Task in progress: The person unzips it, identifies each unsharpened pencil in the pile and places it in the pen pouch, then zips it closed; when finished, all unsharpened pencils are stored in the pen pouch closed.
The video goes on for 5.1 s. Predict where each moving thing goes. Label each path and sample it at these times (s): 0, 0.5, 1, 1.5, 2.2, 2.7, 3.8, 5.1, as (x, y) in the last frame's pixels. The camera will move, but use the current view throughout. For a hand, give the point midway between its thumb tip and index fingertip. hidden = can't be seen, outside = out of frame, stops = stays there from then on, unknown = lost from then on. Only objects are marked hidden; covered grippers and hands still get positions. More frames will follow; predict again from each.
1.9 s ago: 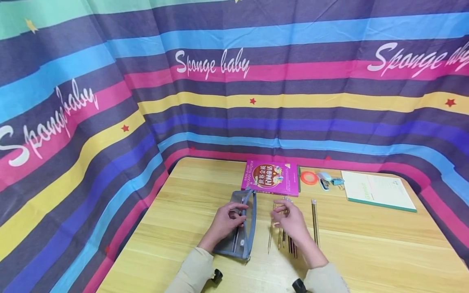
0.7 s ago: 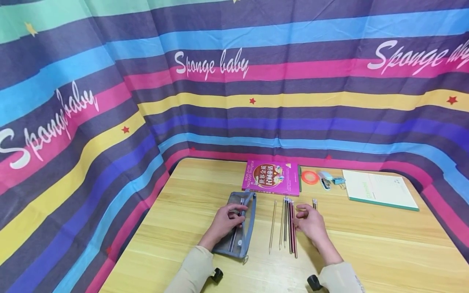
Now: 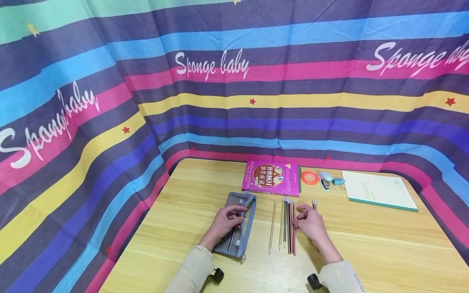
red striped unsharpened pencil: (295, 229) (294, 228) (294, 227) (295, 227) (296, 226) (296, 226) (270, 221) (253, 218)
right hand: (296, 219) (296, 219) (297, 218) (296, 219) (296, 218) (297, 217) (273, 211) (251, 218)

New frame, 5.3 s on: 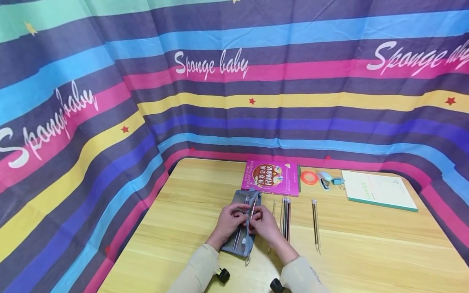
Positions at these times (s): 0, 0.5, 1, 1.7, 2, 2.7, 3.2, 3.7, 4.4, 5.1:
right hand: (249, 218) (251, 219) (253, 218) (282, 209) (292, 210) (291, 216) stops

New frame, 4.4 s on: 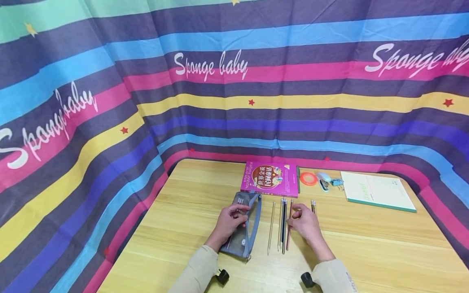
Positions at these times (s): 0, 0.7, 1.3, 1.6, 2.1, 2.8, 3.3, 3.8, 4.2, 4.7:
red striped unsharpened pencil: (289, 225) (291, 227) (292, 226) (292, 225) (292, 225) (290, 223) (281, 219) (271, 218) (264, 220) (257, 223)
right hand: (291, 218) (291, 219) (290, 218) (291, 218) (292, 218) (291, 216) (285, 213) (274, 214) (266, 216) (259, 218)

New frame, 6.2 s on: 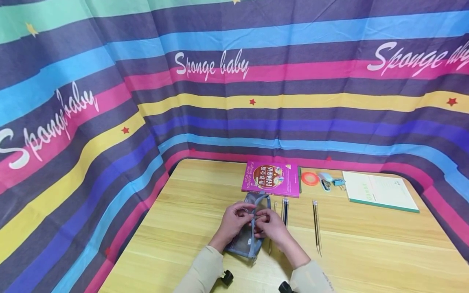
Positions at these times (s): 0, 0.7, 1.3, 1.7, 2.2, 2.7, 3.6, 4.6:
right hand: (256, 222) (281, 208) (288, 216) (288, 218) (288, 218) (288, 219) (290, 219) (284, 212)

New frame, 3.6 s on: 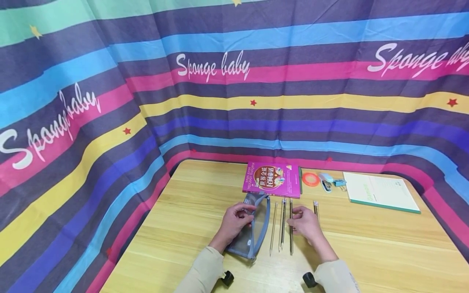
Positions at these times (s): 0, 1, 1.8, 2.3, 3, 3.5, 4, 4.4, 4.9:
black striped unsharpened pencil: (291, 228) (283, 219) (269, 221) (265, 221) (260, 221) (260, 222) hidden hidden hidden
right hand: (291, 219) (285, 213) (272, 217) (268, 216) (261, 220) (261, 220) (262, 220) (264, 219) (271, 214)

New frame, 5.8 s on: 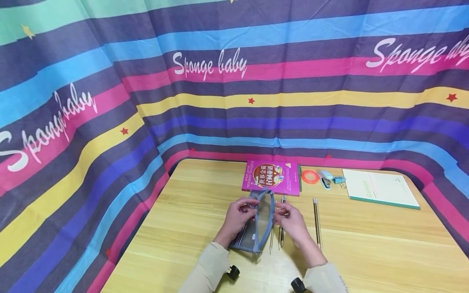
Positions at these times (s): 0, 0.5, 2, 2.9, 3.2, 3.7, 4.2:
left hand: (258, 209) (258, 210) (261, 219) (247, 251) (248, 251) (247, 250) (236, 240)
right hand: (275, 214) (270, 219) (267, 217) stops

